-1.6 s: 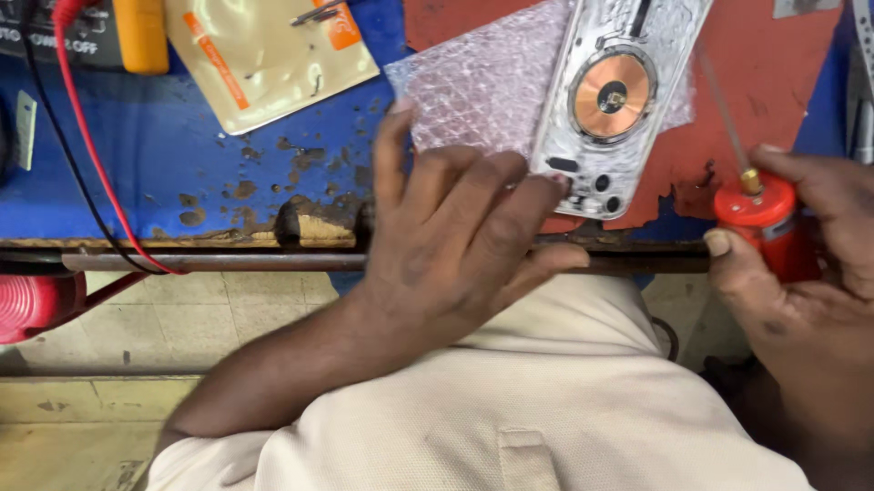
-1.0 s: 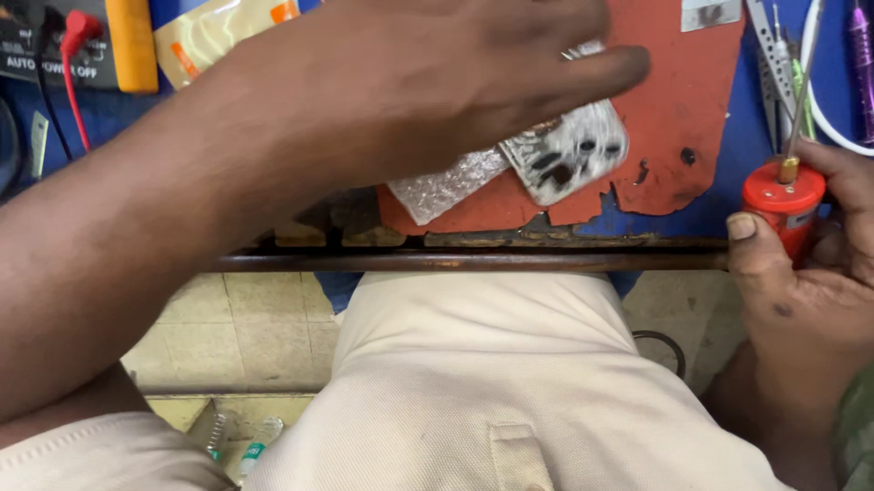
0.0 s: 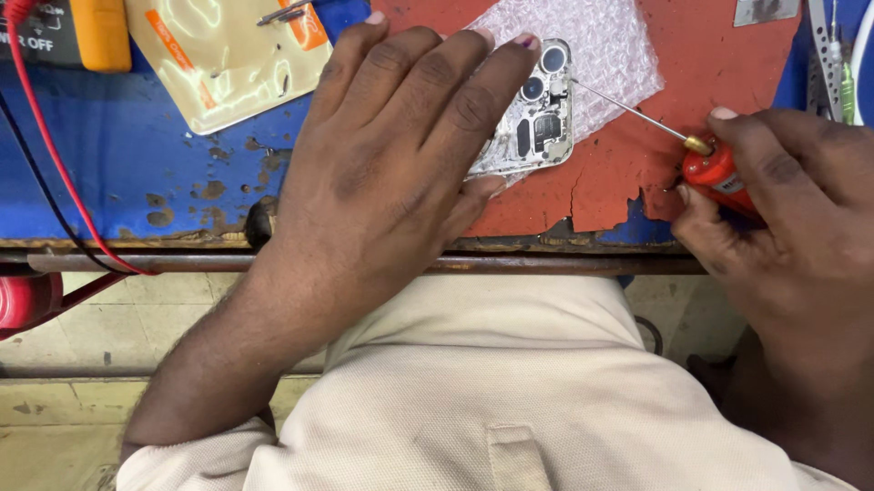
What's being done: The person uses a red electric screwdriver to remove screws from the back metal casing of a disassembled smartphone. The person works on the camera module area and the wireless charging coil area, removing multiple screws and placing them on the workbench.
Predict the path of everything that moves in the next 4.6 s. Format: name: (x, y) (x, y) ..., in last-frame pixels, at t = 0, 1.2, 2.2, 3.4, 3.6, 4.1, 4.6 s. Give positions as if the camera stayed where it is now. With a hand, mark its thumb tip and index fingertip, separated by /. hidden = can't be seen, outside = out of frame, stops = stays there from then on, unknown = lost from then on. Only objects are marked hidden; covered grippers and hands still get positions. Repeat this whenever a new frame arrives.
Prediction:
silver smartphone with exposed copper coil: (508, 131) (503, 129) (514, 140) (548, 117) (548, 116) (547, 112) (537, 109)
red electric screwdriver: (716, 170) (726, 151) (715, 209) (647, 220) (647, 216) (659, 208) (664, 194)
left hand: (485, 186)/(511, 59) (472, 192)/(511, 58) (511, 202)/(513, 74) (557, 207)/(612, 88) (557, 209)/(610, 89) (549, 206)/(603, 89) (531, 187)/(598, 89)
right hand: (680, 183)/(723, 123) (701, 168)/(726, 97) (687, 239)/(726, 168) (608, 237)/(658, 165) (609, 236)/(659, 164) (621, 225)/(671, 150) (629, 220)/(676, 136)

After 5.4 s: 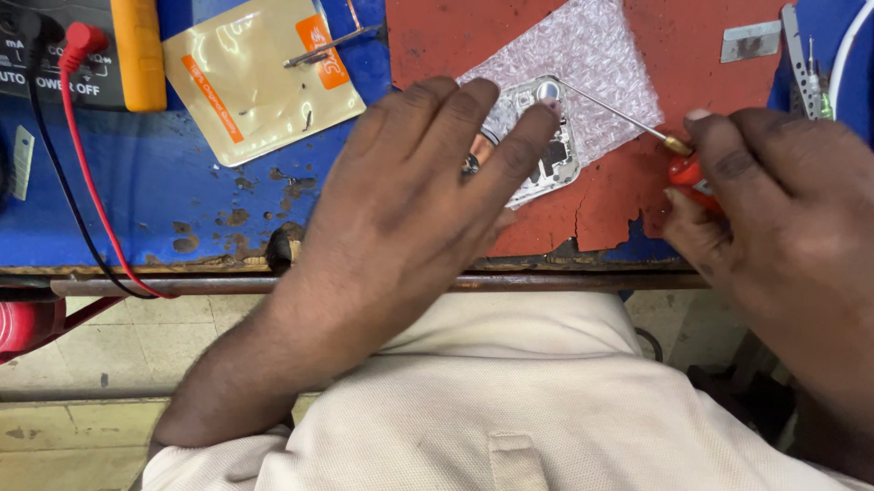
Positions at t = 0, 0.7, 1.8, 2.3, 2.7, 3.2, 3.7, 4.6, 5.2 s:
silver smartphone with exposed copper coil: (481, 150) (520, 163) (517, 168) (512, 169) (508, 173) (448, 159) (430, 176) (424, 198) (420, 208)
red electric screwdriver: (691, 175) (707, 173) (709, 182) (715, 137) (702, 117) (712, 120) (720, 127) (599, 151) (532, 157)
left hand: (502, 201)/(537, 107) (494, 228)/(531, 103) (502, 226)/(529, 100) (495, 221)/(526, 98) (491, 215)/(525, 98) (483, 217)/(504, 85) (425, 249)/(393, 102) (437, 247)/(332, 151) (430, 245)/(315, 171)
right hand: (684, 189)/(699, 113) (715, 183)/(720, 124) (702, 182)/(714, 123) (715, 143)/(715, 79) (705, 121)/(693, 61) (709, 127)/(701, 68) (718, 136)/(705, 76) (626, 149)/(585, 92) (557, 158)/(511, 92)

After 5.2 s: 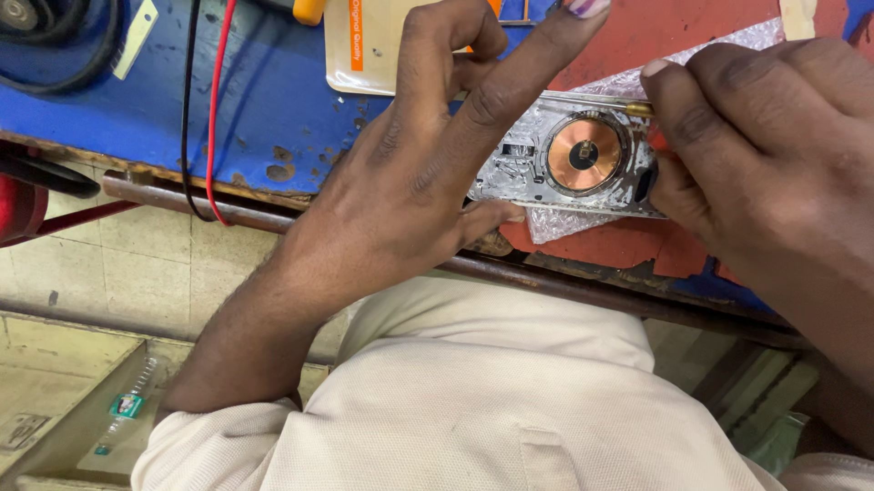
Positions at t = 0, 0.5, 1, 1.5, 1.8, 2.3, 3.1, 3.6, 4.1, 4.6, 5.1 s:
silver smartphone with exposed copper coil: (565, 153) (623, 129) (675, 118) (668, 99) (664, 96) (657, 93) (656, 92) (657, 92) (656, 92) (654, 93) (647, 101)
red electric screwdriver: (658, 136) (870, 205) (671, 250) (636, 251) (633, 254) (631, 259) (643, 268) (653, 276) (664, 283) (680, 285) (762, 249)
bubble wrap sheet: (669, 65) (698, 44) (722, 146) (720, 123) (720, 123) (720, 123) (720, 123) (720, 123) (720, 123) (720, 123) (696, 127)
left hand: (521, 210)/(555, 65) (539, 208)/(541, 56) (602, 236)/(604, 114) (573, 220)/(576, 114) (571, 221)/(577, 125) (579, 212)/(584, 95) (576, 212)/(600, 78) (573, 211)/(590, 95) (573, 209)/(604, 89) (573, 208)/(599, 90) (585, 215)/(623, 106)
right hand: (678, 144)/(665, 67) (807, 239)/(811, 211) (645, 254)/(675, 191) (629, 257)/(653, 202) (628, 258)/(649, 206) (628, 269)/(645, 217) (641, 282)/(658, 227) (653, 286)/(669, 237) (658, 314)/(659, 273) (680, 288)/(690, 246) (729, 257)/(785, 196)

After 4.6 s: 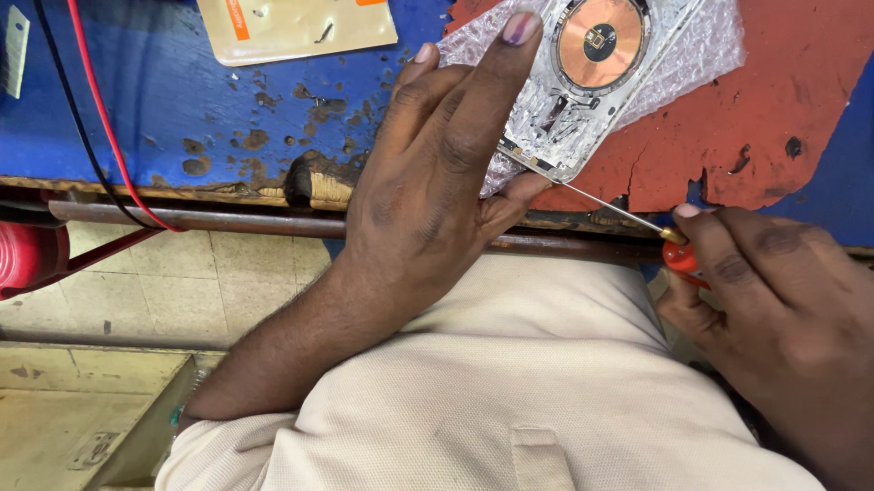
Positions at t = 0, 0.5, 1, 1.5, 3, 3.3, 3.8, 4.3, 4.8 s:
silver smartphone with exposed copper coil: (604, 38) (601, 49) (578, 101) (586, 103) (584, 102) (583, 99) (581, 103) (577, 102) (567, 103)
red electric screwdriver: (681, 259) (781, 207) (828, 191) (864, 174) (785, 185) (772, 187) (744, 192) (702, 199) (653, 203)
bubble wrap sheet: (676, 71) (675, 71) (727, 70) stops
left hand: (541, 187)/(513, 52) (559, 191)/(556, 66) (481, 194)/(476, 73) (480, 192)/(479, 74) (487, 189)/(467, 64) (482, 188)/(464, 65) (487, 192)/(468, 70) (486, 190)/(485, 64) (495, 199)/(493, 56)
right hand: (683, 261)/(689, 212) (743, 218)/(805, 139) (806, 191)/(839, 142) (826, 182)/(862, 130) (765, 187)/(783, 137) (747, 188)/(769, 139) (732, 186)/(743, 141) (720, 195)/(700, 146) (671, 213)/(648, 146)

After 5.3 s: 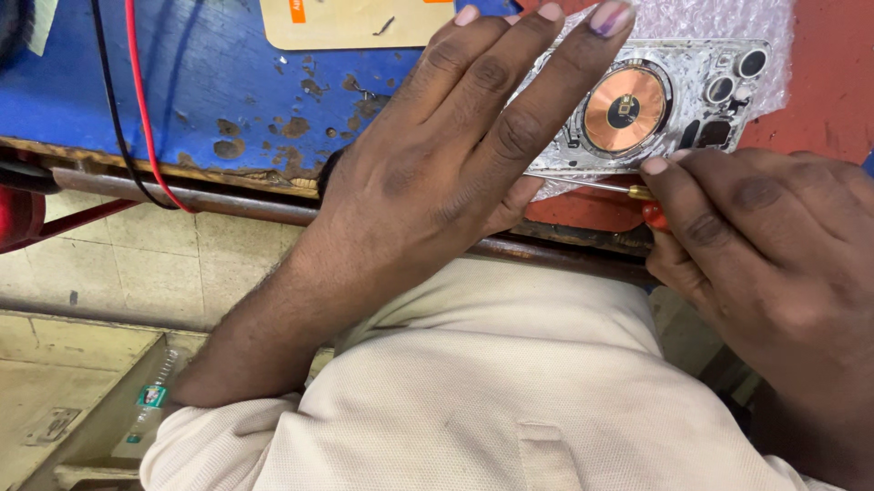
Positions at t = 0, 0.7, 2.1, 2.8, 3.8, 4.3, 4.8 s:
silver smartphone with exposed copper coil: (620, 109) (615, 103) (621, 86) (608, 82) stops
red electric screwdriver: (655, 215) (668, 242) (665, 231) (673, 230) (664, 233) (657, 228) (647, 228)
left hand: (505, 187)/(555, 61) (503, 194)/(545, 51) (525, 188)/(533, 58) (528, 184)/(516, 68) (519, 191)/(516, 66) (518, 192)/(524, 59) (519, 189)/(516, 58)
right hand: (665, 231)/(665, 163) (669, 257)/(682, 199) (658, 242)/(681, 181) (666, 242)/(690, 185) (664, 242)/(679, 183) (655, 235)/(668, 174) (645, 237)/(658, 177)

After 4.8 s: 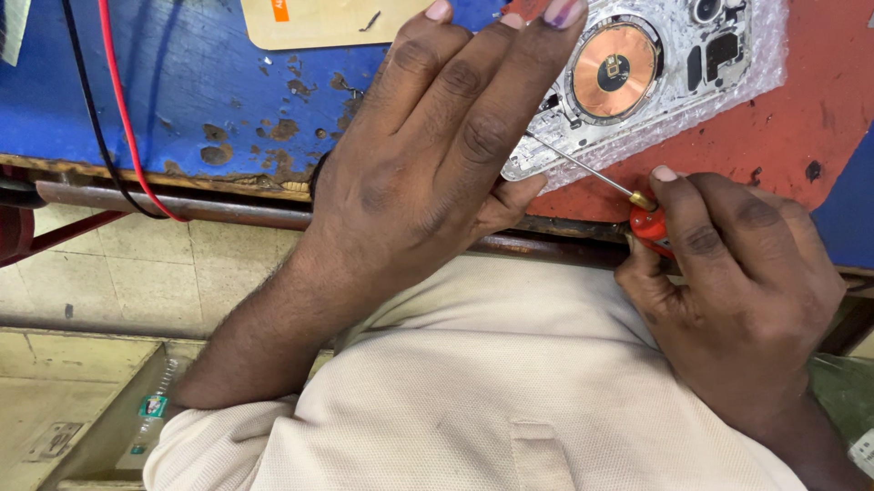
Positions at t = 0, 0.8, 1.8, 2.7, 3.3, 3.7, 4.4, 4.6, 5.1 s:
red electric screwdriver: (650, 226) (645, 212) (679, 220) (675, 221) (673, 208) (661, 207) (641, 215) (647, 219) (632, 211)
left hand: (519, 185)/(522, 48) (524, 190)/(530, 45) (518, 188)/(538, 42) (516, 187)/(534, 54) (515, 193)/(536, 49) (520, 193)/(536, 49) (535, 196)/(540, 45) (532, 196)/(539, 44) unknown
right hand: (646, 235)/(663, 174) (641, 223)/(662, 161) (670, 232)/(702, 176) (667, 233)/(696, 175) (664, 222)/(691, 159) (653, 222)/(678, 158) (639, 226)/(659, 159) (642, 233)/(662, 163) (622, 225)/(646, 156)

